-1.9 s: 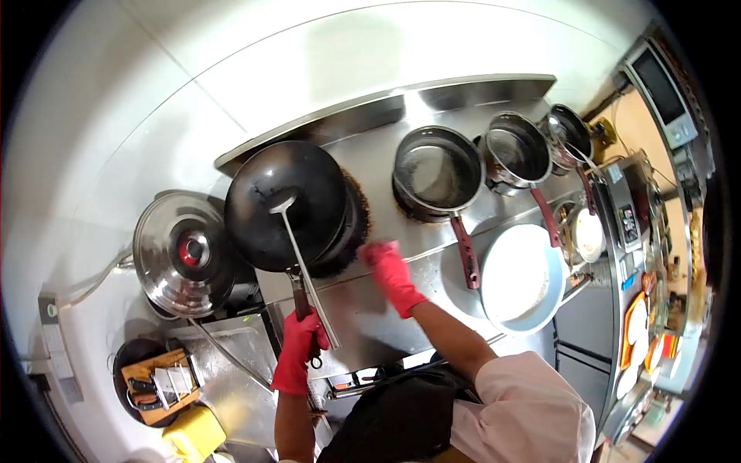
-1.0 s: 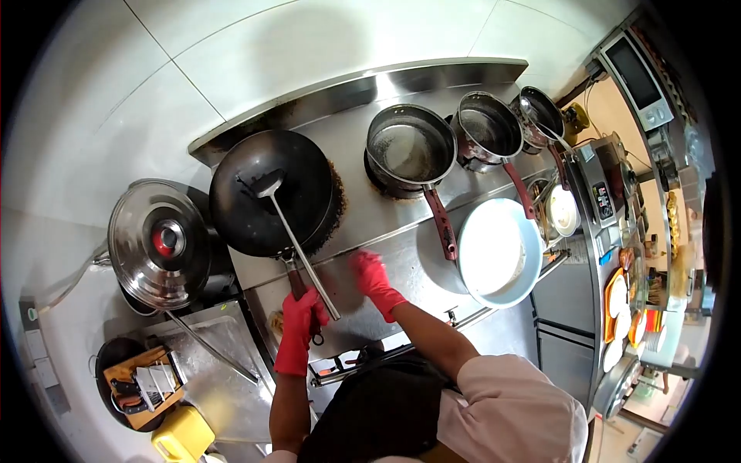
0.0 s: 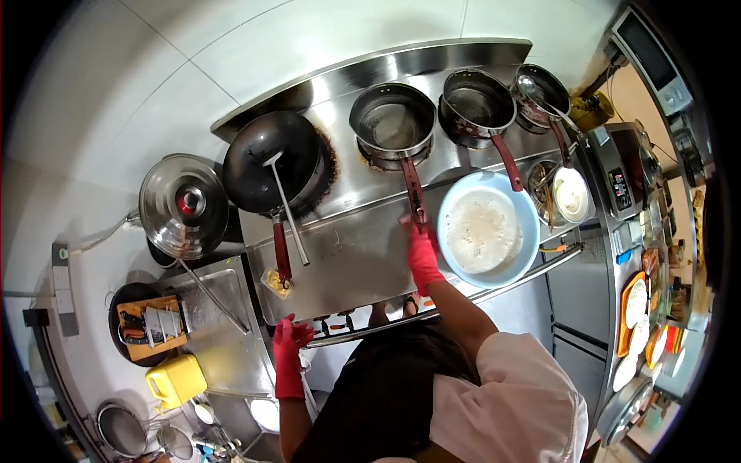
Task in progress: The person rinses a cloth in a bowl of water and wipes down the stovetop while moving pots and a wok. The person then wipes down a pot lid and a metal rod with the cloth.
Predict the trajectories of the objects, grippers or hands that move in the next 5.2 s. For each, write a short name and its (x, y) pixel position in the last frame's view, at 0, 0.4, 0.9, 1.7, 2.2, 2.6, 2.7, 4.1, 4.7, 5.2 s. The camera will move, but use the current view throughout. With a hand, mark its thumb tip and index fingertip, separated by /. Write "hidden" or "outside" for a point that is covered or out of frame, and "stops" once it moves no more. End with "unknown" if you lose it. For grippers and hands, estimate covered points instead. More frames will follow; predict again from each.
pink cloth: (412, 223) (337, 268) (386, 215) (360, 234) (307, 261) (346, 227) (346, 231) (397, 217) (340, 231) (266, 271)
yellow soap in clear plastic tray: (277, 282) (277, 282) (280, 280) (326, 299) (353, 293) hidden hidden (393, 277) stops
left hand: (285, 320)/(293, 316) (301, 330)/(307, 328) (282, 284)/(258, 291) (323, 308)/(295, 299) (355, 307)/(332, 291) (398, 276)/(384, 264) (398, 277)/(380, 266) (335, 325)/(316, 316) (320, 355)/(300, 352) (336, 374)/(316, 374)
right hand: (408, 228)/(406, 224) (338, 278)/(336, 263) (379, 221)/(385, 215) (356, 238)/(363, 233) (309, 265)/(310, 262) (342, 239)/(351, 224) (344, 246)/(348, 227) (391, 228)/(399, 220) (333, 235)/(342, 227) (261, 271)/(263, 272)

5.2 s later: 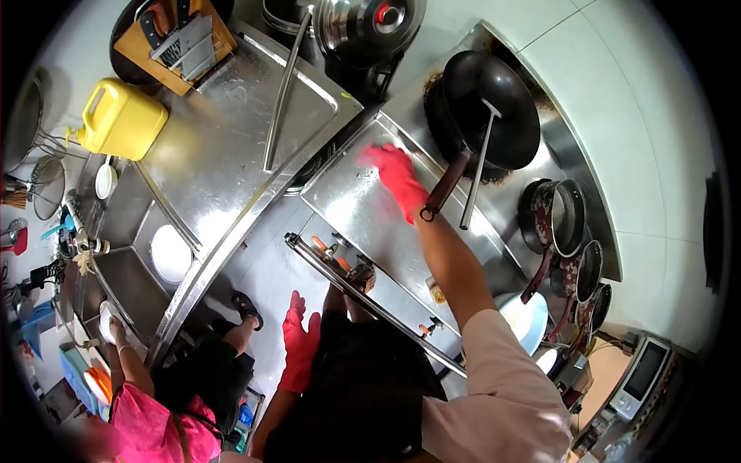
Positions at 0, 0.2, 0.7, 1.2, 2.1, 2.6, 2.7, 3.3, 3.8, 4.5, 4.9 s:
pink cloth: (376, 156) (409, 163) (368, 157) (359, 161) (328, 187) (360, 149) (346, 166) (324, 195) (362, 158) (394, 149) (343, 173)
left hand: (317, 316)/(295, 294) (307, 310)/(285, 287) (291, 314)/(266, 292) (295, 315)/(270, 293) (305, 334)/(280, 314) (301, 339)/(274, 322) (302, 340)/(275, 323) (310, 336)/(283, 318) stops
right hand: (376, 151)/(369, 151) (406, 166)/(396, 158) (368, 153)/(363, 149) (344, 156)/(358, 159) (321, 190)/(320, 185) (342, 151)/(347, 155) (328, 167)/(336, 169) (319, 217)/(316, 216) (352, 171)/(353, 170) (392, 145)/(391, 145) (334, 174)/(335, 177)

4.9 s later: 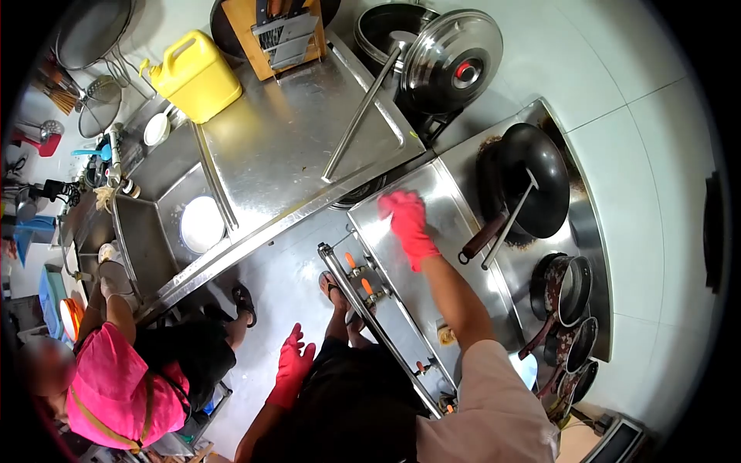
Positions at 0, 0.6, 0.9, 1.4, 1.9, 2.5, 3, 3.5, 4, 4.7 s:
pink cloth: (396, 203) (382, 227) (420, 251) (417, 264) (419, 212) (400, 305) (431, 298) (415, 330) (414, 340) (217, 271)
left hand: (312, 346)/(295, 324) (329, 327)/(317, 304) (346, 309)/(341, 290) (373, 307)/(375, 298) (387, 307)/(385, 293) (380, 308)/(389, 292) (381, 313)/(392, 299) (382, 319)/(395, 307) (369, 327)/(388, 317) (186, 284)/(201, 256)
right hand: (388, 201)/(388, 205) (380, 238)/(374, 236) (413, 253)/(414, 255) (419, 260)/(418, 259) (413, 210)/(408, 213) (402, 309)/(393, 303) (428, 293)/(426, 282) (416, 325)/(411, 314) (417, 330)/(410, 317) (218, 270)/(219, 254)

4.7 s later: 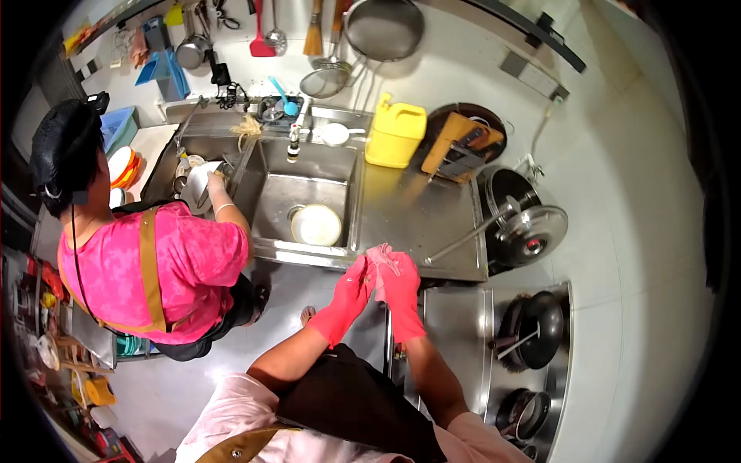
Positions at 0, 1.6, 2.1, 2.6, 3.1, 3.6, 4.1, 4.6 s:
pink cloth: (381, 265) (343, 249) (269, 301) (277, 316) (317, 289) (372, 261) (441, 354) outside
left hand: (363, 257)/(380, 250) (194, 386)/(190, 378) (142, 346)/(143, 340) (136, 321)/(136, 315) (157, 331)/(153, 329) (209, 387)/(208, 384) (310, 300)/(313, 308) (444, 413)/(441, 416)
right hand: (384, 265)/(391, 257) (341, 237)/(336, 234) (267, 280)/(257, 268) (269, 291)/(270, 277) (317, 271)/(315, 271) (378, 259)/(373, 255) (451, 356)/(446, 347) outside

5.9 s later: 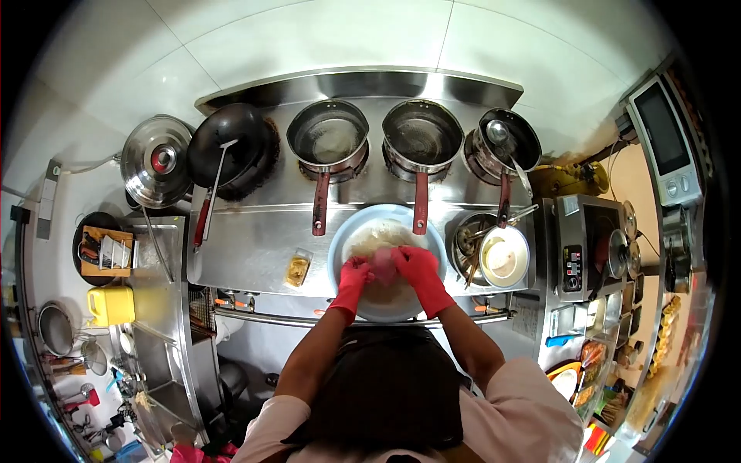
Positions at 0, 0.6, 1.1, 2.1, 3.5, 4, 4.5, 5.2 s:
pink cloth: (384, 265) (386, 258) (373, 252) (376, 266) (377, 256) (381, 257) (378, 253) (382, 265)
left hand: (369, 262)/(366, 257) (371, 255)/(372, 254) (372, 256)/(350, 243) (367, 256)/(365, 254) (364, 259)/(359, 257) (379, 254)/(387, 251) (371, 250)/(383, 245) (363, 258)/(374, 258)
right hand: (393, 252)/(397, 255) (397, 249)/(395, 252) (384, 255)/(393, 251) (385, 247)/(389, 235) (399, 246)/(406, 247) (393, 259)/(388, 252) (375, 245)/(380, 248) (396, 252)/(400, 239)

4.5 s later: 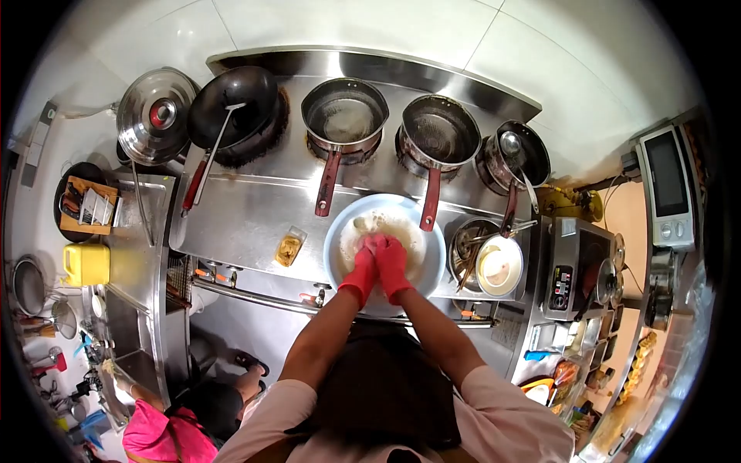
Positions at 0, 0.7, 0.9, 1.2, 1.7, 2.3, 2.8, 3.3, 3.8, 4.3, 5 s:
pink cloth: (376, 243) (378, 256) (385, 257) (395, 258) (383, 245) (379, 245) (387, 239) (385, 254) (385, 262) (374, 241) (378, 252)
left hand: (368, 239)/(381, 236) (360, 247)/(370, 247) (365, 244)/(395, 249) (374, 240)/(384, 239) (391, 271)/(389, 257) (396, 266)/(393, 270) (387, 268)/(388, 260) (385, 274)/(383, 257) (369, 250)/(375, 248) (353, 235)/(364, 234) (357, 244)/(361, 233)
right hand: (377, 234)/(380, 239) (395, 245)/(400, 233) (392, 254)/(390, 239) (409, 260)/(405, 250) (377, 246)/(376, 242) (372, 236)/(367, 230) (383, 228)/(380, 233) (383, 242)/(379, 246) (395, 266)/(396, 248) (401, 293)/(398, 273) (406, 260)/(405, 258)

